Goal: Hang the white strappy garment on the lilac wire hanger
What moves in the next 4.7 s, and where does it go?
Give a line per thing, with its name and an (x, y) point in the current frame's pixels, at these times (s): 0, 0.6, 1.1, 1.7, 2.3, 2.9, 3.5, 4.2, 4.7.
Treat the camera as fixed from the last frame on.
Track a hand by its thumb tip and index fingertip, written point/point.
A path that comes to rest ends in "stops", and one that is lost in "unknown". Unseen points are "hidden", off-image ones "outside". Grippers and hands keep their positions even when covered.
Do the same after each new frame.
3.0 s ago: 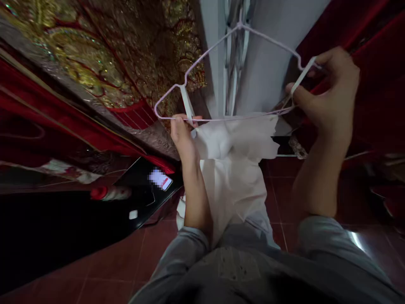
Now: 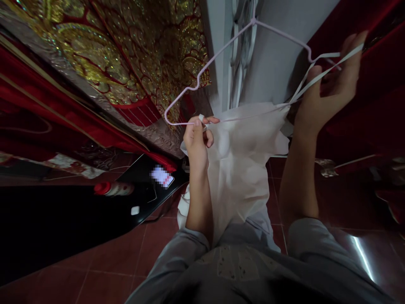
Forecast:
lilac wire hanger: (253, 74) (254, 75) (279, 65) (267, 77) (258, 78) (247, 81) (249, 83) (243, 82) (239, 83)
white strappy garment: (235, 165) (235, 169) (232, 177) (232, 178) (231, 177) (235, 172) (233, 177) (228, 174) (232, 179)
right hand: (317, 63)/(352, 30) (327, 83)/(346, 67) (269, 107)/(267, 117) (254, 123)/(254, 135) (260, 124)/(273, 109) (281, 87)/(294, 75) (240, 132)/(242, 123) (237, 130)/(236, 122) (235, 134)/(236, 123)

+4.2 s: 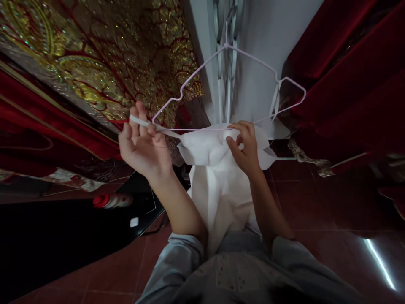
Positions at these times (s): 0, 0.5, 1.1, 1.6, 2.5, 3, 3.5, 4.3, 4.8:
lilac wire hanger: (229, 93) (224, 94) (227, 93) (227, 94) (233, 93) (247, 89) (252, 90) (230, 90) (230, 91)
white strappy garment: (221, 179) (224, 184) (227, 180) (228, 178) (230, 177) (228, 181) (228, 183) (230, 173) (229, 175)
left hand: (122, 120)/(135, 111) (191, 127)/(195, 132) (195, 129)/(197, 133) (195, 129)/(197, 132) (199, 128)/(200, 132) (170, 144)/(170, 135) (205, 120)/(188, 112) (179, 122)/(180, 125) (184, 120)/(181, 128)
right hand: (228, 137)/(226, 129) (225, 140)/(226, 130) (264, 119)/(262, 123) unknown

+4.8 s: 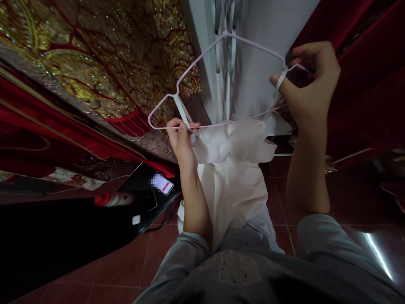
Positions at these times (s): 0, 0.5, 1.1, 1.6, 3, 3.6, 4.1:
lilac wire hanger: (229, 86) (230, 86) (237, 85) (233, 85) (239, 82) stops
white strappy garment: (229, 173) (227, 178) (221, 177) (224, 176) (222, 180) (220, 180) (225, 178)
left hand: (182, 117)/(179, 125) (195, 125)/(188, 127) (143, 127)/(145, 113) (189, 119)/(198, 128) (161, 133)/(165, 128) (173, 86)/(170, 90) (182, 117)/(188, 121)
right hand: (270, 85)/(288, 58) (230, 135)/(225, 122) (229, 140)/(227, 124) (290, 112)/(291, 103) (243, 131)/(246, 116) (244, 132)/(247, 117) (270, 116)/(269, 98)

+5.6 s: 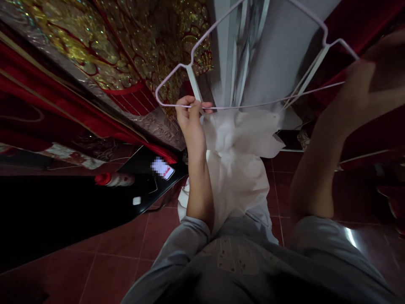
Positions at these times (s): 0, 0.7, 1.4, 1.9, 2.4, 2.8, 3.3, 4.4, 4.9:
lilac wire hanger: (258, 59) (249, 60) (245, 61) (244, 58) (248, 57) (260, 58) (281, 56) (256, 59) (261, 61)
left hand: (195, 95)/(191, 102) (110, 85)/(131, 71) (200, 91)/(204, 108) (201, 93)/(204, 108) (202, 94)/(208, 111) (210, 101)/(214, 108) (181, 112)/(172, 100) (153, 83)/(175, 105) (162, 91)/(181, 109)
right hand: (347, 66)/(353, 59) (249, 122)/(249, 108) (285, 114)/(280, 110) (281, 113)/(274, 110) (323, 73)/(378, 33) (278, 103)/(292, 81) (279, 105)/(299, 77) (308, 65)/(320, 51) (280, 100)/(274, 95)

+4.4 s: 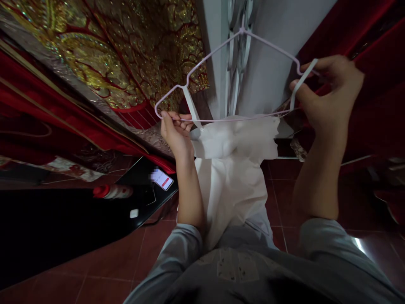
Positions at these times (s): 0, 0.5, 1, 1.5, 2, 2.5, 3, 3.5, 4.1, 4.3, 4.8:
lilac wire hanger: (244, 83) (248, 83) (250, 83) (238, 84) (242, 85) (239, 85) (240, 84) (246, 82) (256, 84) (255, 84) (244, 82)
white strappy garment: (229, 171) (230, 174) (231, 178) (230, 180) (234, 175) (234, 175) (235, 175) (234, 173) (229, 177) (229, 178) (231, 175)
left hand: (157, 102)/(175, 120) (164, 109)/(181, 123) (201, 123)/(208, 121) (193, 119)/(203, 118) (203, 114)/(208, 126) (203, 113)/(208, 126) (201, 113)/(206, 126) (203, 113)/(208, 125) (186, 114)/(173, 99) (199, 99)/(188, 95) (184, 111)/(189, 120)
right hand: (287, 86)/(296, 75) (267, 114)/(261, 111) (236, 139)/(245, 120) (229, 142)/(237, 119) (275, 118)/(275, 123) (271, 114)/(271, 122) (290, 105)/(287, 93) (311, 105)/(317, 91) (265, 120)/(274, 99) (261, 123)/(270, 105) (260, 125)/(275, 102)

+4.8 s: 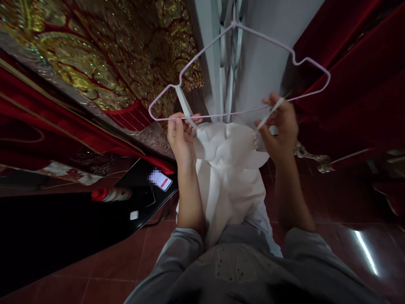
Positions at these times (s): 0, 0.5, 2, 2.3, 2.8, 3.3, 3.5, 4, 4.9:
lilac wire hanger: (237, 78) (233, 80) (223, 81) (223, 80) (222, 81) (227, 81) (236, 78) (250, 77) (237, 78)
left hand: (176, 110)/(183, 119) (171, 108)/(179, 121) (186, 108)/(193, 118) (190, 109)/(196, 119) (184, 107)/(192, 120) (190, 109)/(196, 121) (199, 112)/(205, 120) (192, 120)/(173, 103) (168, 110)/(178, 123)
right hand: (255, 122)/(270, 98) (289, 83)/(291, 70) (261, 124)/(259, 123) (256, 122)/(258, 117) (247, 120)/(242, 120) (319, 93)/(343, 76) (249, 119)/(256, 101) (255, 113)/(265, 92) (304, 83)/(318, 71)

